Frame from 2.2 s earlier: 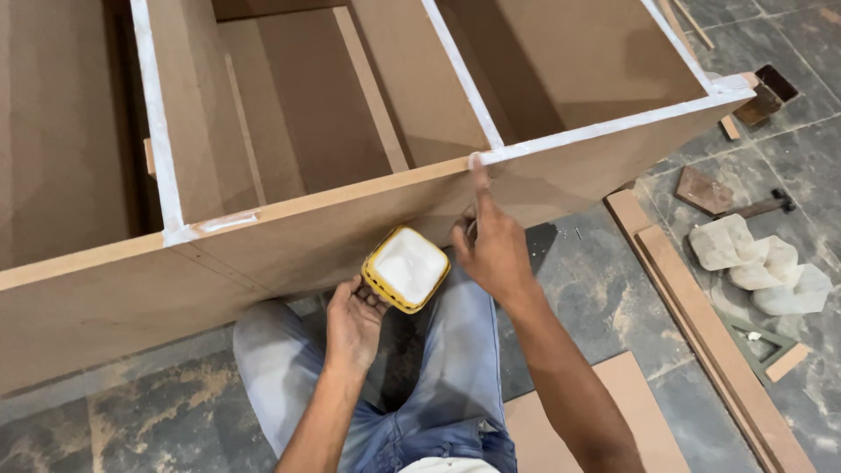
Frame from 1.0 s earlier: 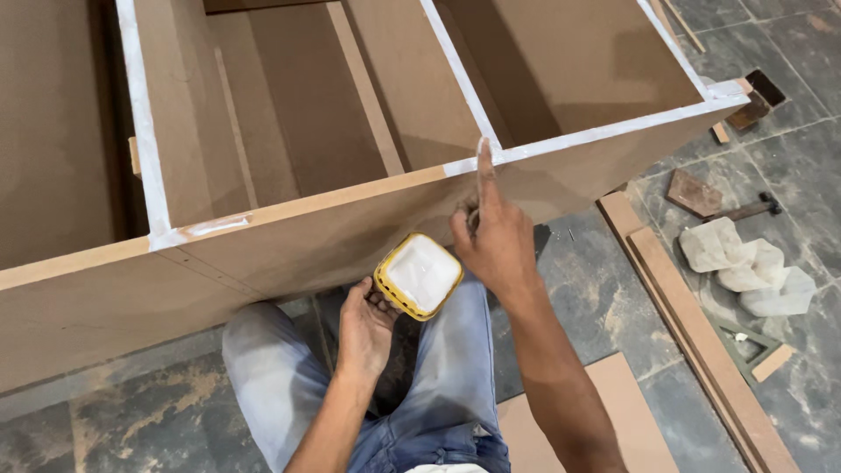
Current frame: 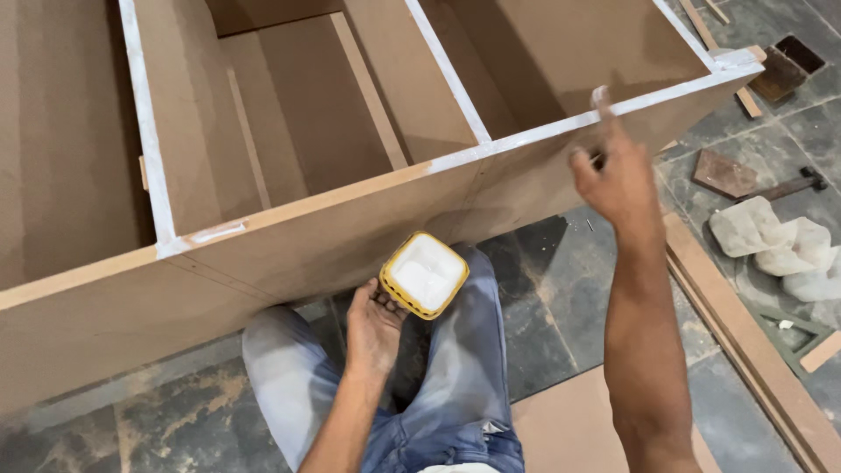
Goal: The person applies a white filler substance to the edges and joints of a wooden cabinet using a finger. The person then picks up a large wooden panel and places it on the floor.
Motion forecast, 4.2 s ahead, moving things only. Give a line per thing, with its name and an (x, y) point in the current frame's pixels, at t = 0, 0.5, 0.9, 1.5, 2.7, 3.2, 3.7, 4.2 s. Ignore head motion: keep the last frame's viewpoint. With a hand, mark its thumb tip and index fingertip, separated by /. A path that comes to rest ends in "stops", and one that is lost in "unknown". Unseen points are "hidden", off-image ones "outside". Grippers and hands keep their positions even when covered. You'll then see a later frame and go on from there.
yellow tub of white filler: (423, 276) (391, 297) (355, 307) (251, 323) (343, 292) (357, 302) (350, 297) (339, 303)
left hand: (370, 279)/(382, 278) (341, 318)/(349, 315) (343, 344)/(334, 344) (230, 368)/(225, 360) (296, 304)/(308, 299) (299, 300)/(315, 301) (297, 302)/(314, 298) (286, 309)/(298, 308)
right hand: (572, 158)/(595, 96) (461, 223)/(482, 165) (415, 360)/(389, 300) (268, 440)/(276, 357) (415, 216)/(412, 166) (445, 207)/(449, 142) (368, 250)/(369, 181) (354, 241)/(359, 160)

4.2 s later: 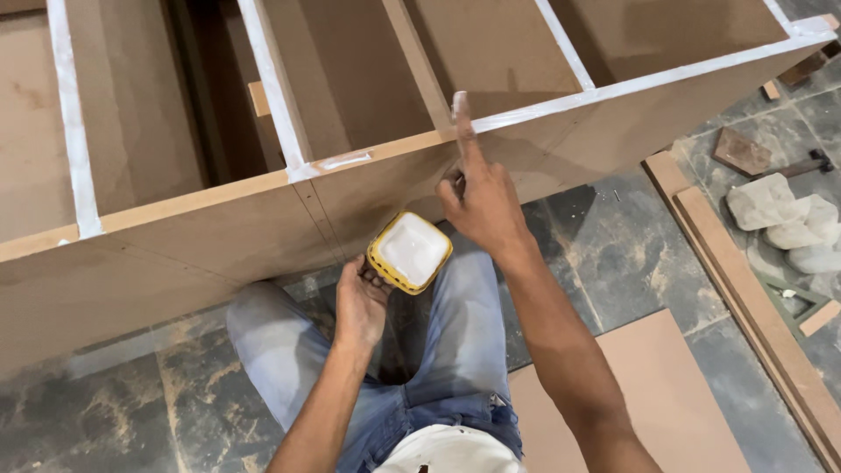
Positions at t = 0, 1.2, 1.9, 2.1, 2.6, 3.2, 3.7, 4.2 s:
yellow tub of white filler: (409, 252) (394, 262) (393, 242) (377, 247) (375, 265) (378, 265) (374, 265) (354, 267)
left hand: (358, 256)/(369, 257) (356, 274)/(361, 287) (350, 276)/(362, 270) (326, 273)/(340, 270) (322, 282)/(335, 285) (324, 282)/(336, 282) (324, 280)/(339, 278) (301, 287)/(313, 284)
right hand: (454, 185)/(476, 101) (408, 332)/(414, 251) (437, 334)/(424, 270) (439, 277)/(433, 215) (434, 198)/(445, 128) (404, 187)/(419, 123) (405, 206)/(421, 122) (389, 206)/(419, 123)

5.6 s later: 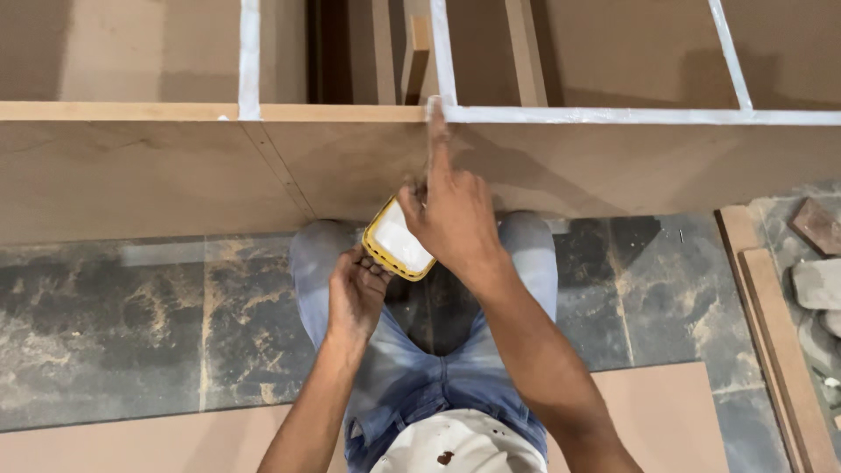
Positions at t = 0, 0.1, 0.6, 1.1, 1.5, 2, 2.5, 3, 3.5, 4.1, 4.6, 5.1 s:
yellow tub of white filler: (398, 239) (397, 237) (398, 241) (395, 240) (399, 237) (409, 237) (413, 233) (424, 230) (473, 249) (597, 210) (402, 249) (196, 281)
left hand: (354, 248)/(371, 243) (353, 248)/(369, 243) (353, 249)/(369, 246) (350, 250)/(364, 248) (354, 249)/(370, 246) (360, 249)/(375, 246) (364, 245)/(378, 244) (374, 242)/(382, 241) (411, 271)/(419, 272) (389, 325)/(402, 283) (169, 307)/(189, 254) (244, 326)/(192, 244)
right hand: (415, 184)/(466, 95) (405, 188)/(454, 96) (400, 184)/(438, 91) (387, 183)/(413, 89) (398, 178)/(448, 85) (493, 132)/(506, 72) (605, 135)/(671, 75) (489, 206)/(511, 153) (470, 311)/(545, 199) (586, 262)/(640, 160) (358, 296)/(500, 225) (148, 345)/(187, 268)

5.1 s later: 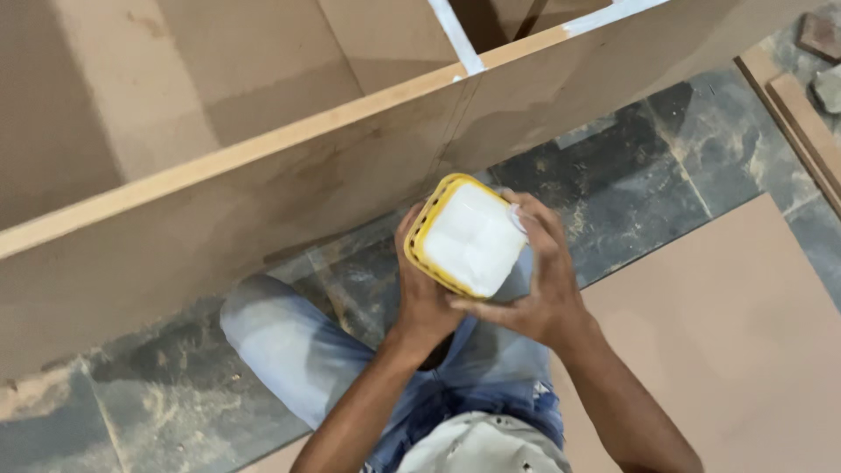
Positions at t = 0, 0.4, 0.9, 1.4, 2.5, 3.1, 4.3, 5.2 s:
yellow tub of white filler: (467, 238) (460, 218) (448, 189) (435, 203) (426, 216) (408, 218) (397, 227) (400, 229)
left hand: (486, 272)/(440, 211) (480, 238)/(436, 199) (479, 215)/(417, 176) (460, 231)/(415, 191) (451, 244)/(405, 202) (436, 248)/(383, 210) (429, 252)/(373, 216) (430, 255)/(375, 219)
right hand: (455, 303)/(515, 208) (471, 306)/(464, 227) (515, 255)/(501, 208) (525, 117)/(577, 23) (509, 113)/(536, 17) (488, 122)/(509, 26) (461, 146)/(481, 49) (508, 101)/(519, 13)

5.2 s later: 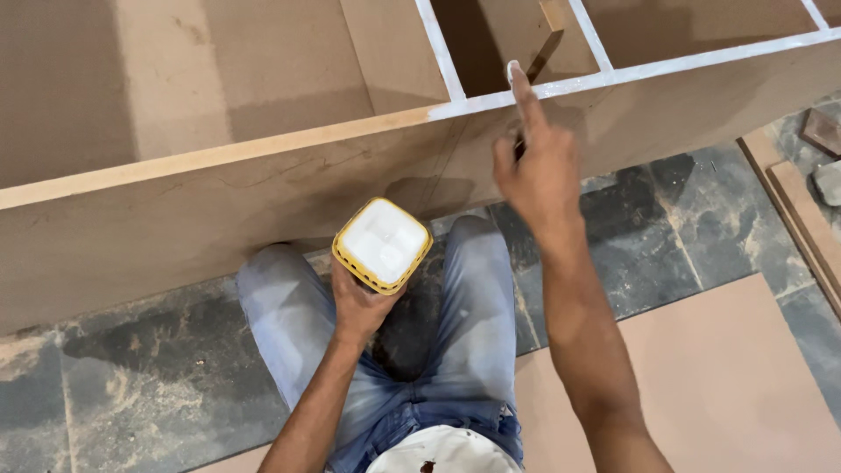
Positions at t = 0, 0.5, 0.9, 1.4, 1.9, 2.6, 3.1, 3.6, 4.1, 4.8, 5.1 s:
yellow tub of white filler: (382, 246) (348, 252) (333, 256) (233, 242) (234, 279) (291, 255) (298, 250) (281, 256) (265, 259) (237, 269) (228, 268)
left hand: (408, 276)/(360, 232) (383, 278)/(308, 238) (366, 276)/(294, 265) (286, 269)/(167, 245) (265, 313)/(197, 251) (321, 284)/(260, 227) (326, 283)/(270, 223) (310, 286)/(251, 229) (295, 284)/(233, 234) (272, 295)/(206, 247) (265, 296)/(197, 251)
right hand: (497, 140)/(511, 63) (428, 247)/(403, 189) (385, 340)/(334, 253) (331, 331)/(319, 273) (420, 173)/(477, 110) (402, 162)/(411, 111) (429, 178)/(450, 99) (376, 199)/(393, 116) (368, 187)/(387, 104) (327, 197)/(334, 109) (301, 227)/(295, 131)

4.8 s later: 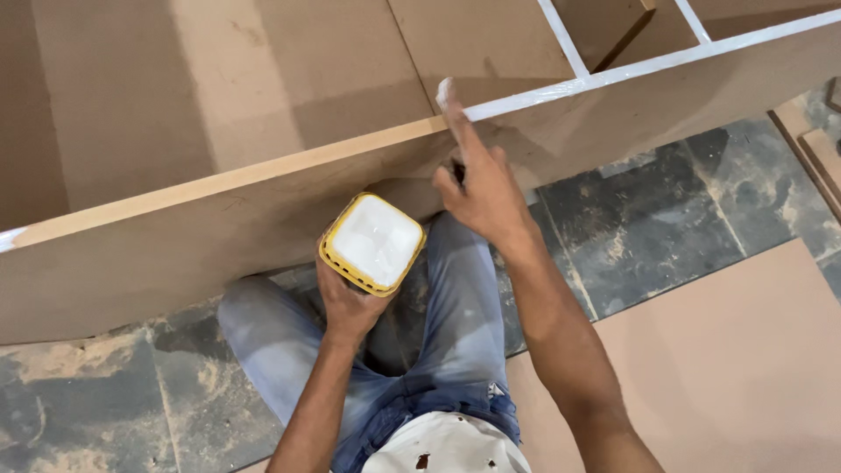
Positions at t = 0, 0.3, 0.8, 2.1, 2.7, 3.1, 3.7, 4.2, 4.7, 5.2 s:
yellow tub of white filler: (372, 244) (361, 244) (350, 245) (303, 231) (297, 255) (302, 252) (298, 259) (279, 263) (262, 263) (248, 276)
left hand: (402, 267)/(346, 225) (393, 269)/(335, 229) (384, 266)/(324, 228) (361, 252)/(255, 234) (342, 274)/(269, 253) (345, 273)/(273, 243) (339, 279)/(268, 251) (325, 281)/(251, 259) (308, 279)/(234, 261) (299, 291)/(220, 273)
right hand: (453, 172)/(472, 89) (441, 199)/(459, 107) (429, 182)/(448, 100) (429, 287)/(407, 210) (420, 200)/(425, 123) (388, 183)/(401, 122) (388, 202)/(411, 109) (358, 204)/(373, 108) (354, 217)/(357, 124) (318, 234)/(306, 139)

